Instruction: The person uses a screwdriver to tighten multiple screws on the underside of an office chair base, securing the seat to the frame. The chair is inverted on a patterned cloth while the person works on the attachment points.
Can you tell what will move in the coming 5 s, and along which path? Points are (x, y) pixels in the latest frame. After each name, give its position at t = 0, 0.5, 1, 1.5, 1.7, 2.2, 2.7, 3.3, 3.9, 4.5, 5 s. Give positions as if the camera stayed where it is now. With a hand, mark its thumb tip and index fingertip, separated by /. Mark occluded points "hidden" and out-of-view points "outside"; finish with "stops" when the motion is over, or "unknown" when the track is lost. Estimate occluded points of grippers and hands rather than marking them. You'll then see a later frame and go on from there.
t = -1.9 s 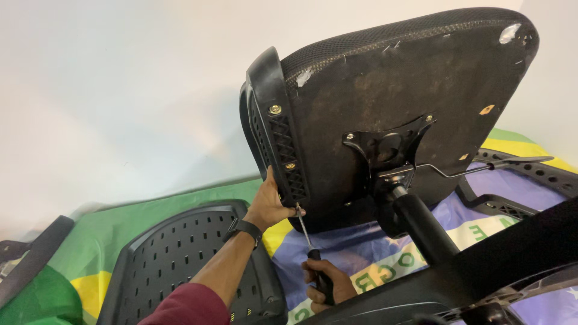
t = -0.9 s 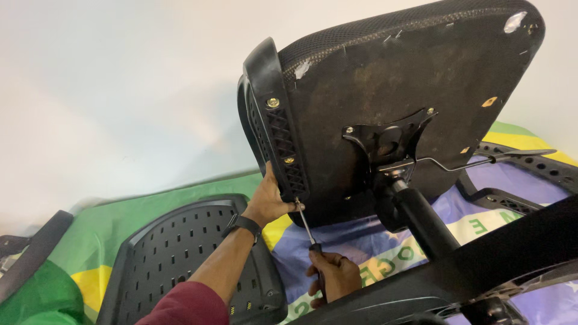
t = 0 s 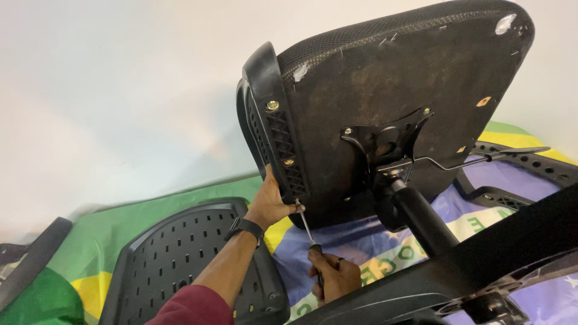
left hand: (304, 210)/(287, 161) (304, 208)/(287, 162) (305, 209)/(287, 158) (306, 209)/(287, 162) (307, 209)/(288, 163) (306, 211)/(286, 165) (306, 209)/(286, 162) (309, 209)/(286, 160) (307, 210)/(285, 163) (298, 213)/(308, 219) (307, 210)/(316, 215)
right hand: (314, 254)/(310, 263) (310, 252)/(311, 263) (326, 248)/(308, 258) (316, 254)/(311, 266) (326, 248)/(309, 255) (316, 251)/(318, 263) (319, 249)/(318, 265) (312, 250)/(317, 264) (318, 248)/(308, 260) (316, 246)/(305, 257) (315, 255)/(316, 269)

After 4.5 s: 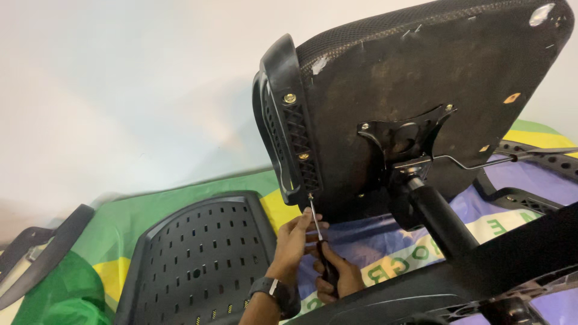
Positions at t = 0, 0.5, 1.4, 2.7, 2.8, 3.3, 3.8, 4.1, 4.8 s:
left hand: (307, 211)/(317, 217) (316, 208)/(326, 212) (319, 209)/(326, 211) (317, 206)/(324, 211) stops
right hand: (325, 244)/(313, 255) (324, 253)/(324, 267) (326, 241)/(314, 253) (334, 243)/(320, 255) (332, 244)/(315, 258) (327, 243)/(314, 257) (324, 246)/(318, 260) (327, 247)/(312, 257) (333, 242)/(320, 259)

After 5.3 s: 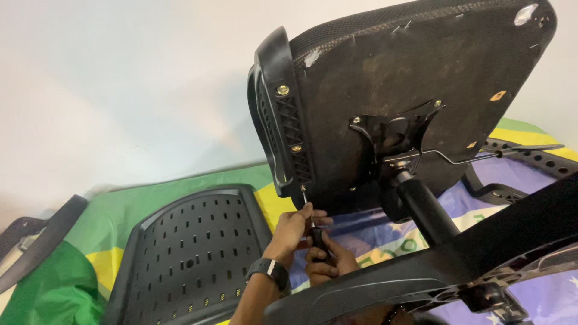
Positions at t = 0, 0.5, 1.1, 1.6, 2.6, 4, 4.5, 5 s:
right hand: (322, 228)/(306, 239) (320, 233)/(311, 247) (315, 236)/(308, 250) (320, 234)/(320, 248) (326, 234)/(307, 241) (319, 236)/(304, 249) (317, 239)/(316, 252) (321, 234)/(315, 246)

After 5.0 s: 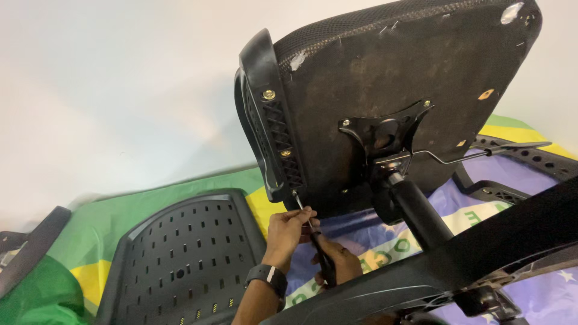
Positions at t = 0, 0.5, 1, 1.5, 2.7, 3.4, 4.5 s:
right hand: (321, 239)/(315, 251) (325, 236)/(306, 242) (309, 244)/(304, 258) (306, 243)/(305, 259) (323, 237)/(308, 248) (317, 238)/(301, 248) (318, 236)/(302, 244)

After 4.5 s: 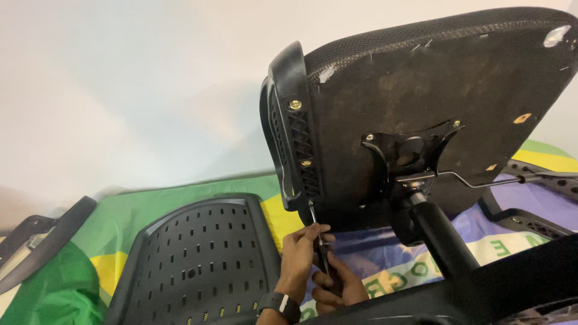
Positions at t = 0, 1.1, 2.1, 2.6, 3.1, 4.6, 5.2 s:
left hand: (314, 225)/(329, 229) (320, 224)/(327, 232) (313, 229)/(328, 234) (317, 230)/(330, 237) (315, 229)/(328, 234) (315, 216)/(302, 172) (315, 217)/(304, 170)
right hand: (330, 251)/(314, 258) (338, 252)/(318, 259) (324, 258)/(313, 267) (326, 260)/(315, 271) (324, 260)/(311, 269) (320, 253)/(309, 266) (326, 252)/(311, 272)

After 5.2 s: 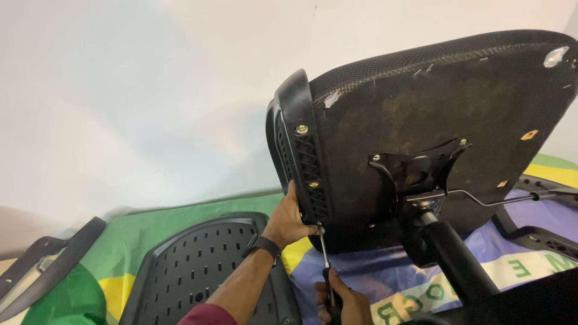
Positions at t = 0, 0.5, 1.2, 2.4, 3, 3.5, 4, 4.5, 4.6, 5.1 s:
right hand: (333, 269)/(319, 290) (326, 275)/(328, 289) (327, 277)/(324, 287) (329, 273)/(327, 281) (338, 268)/(324, 276) (332, 275)/(332, 286) (337, 267)/(325, 275) (327, 274)/(315, 284) (331, 268)/(312, 274) (327, 274)/(322, 286)

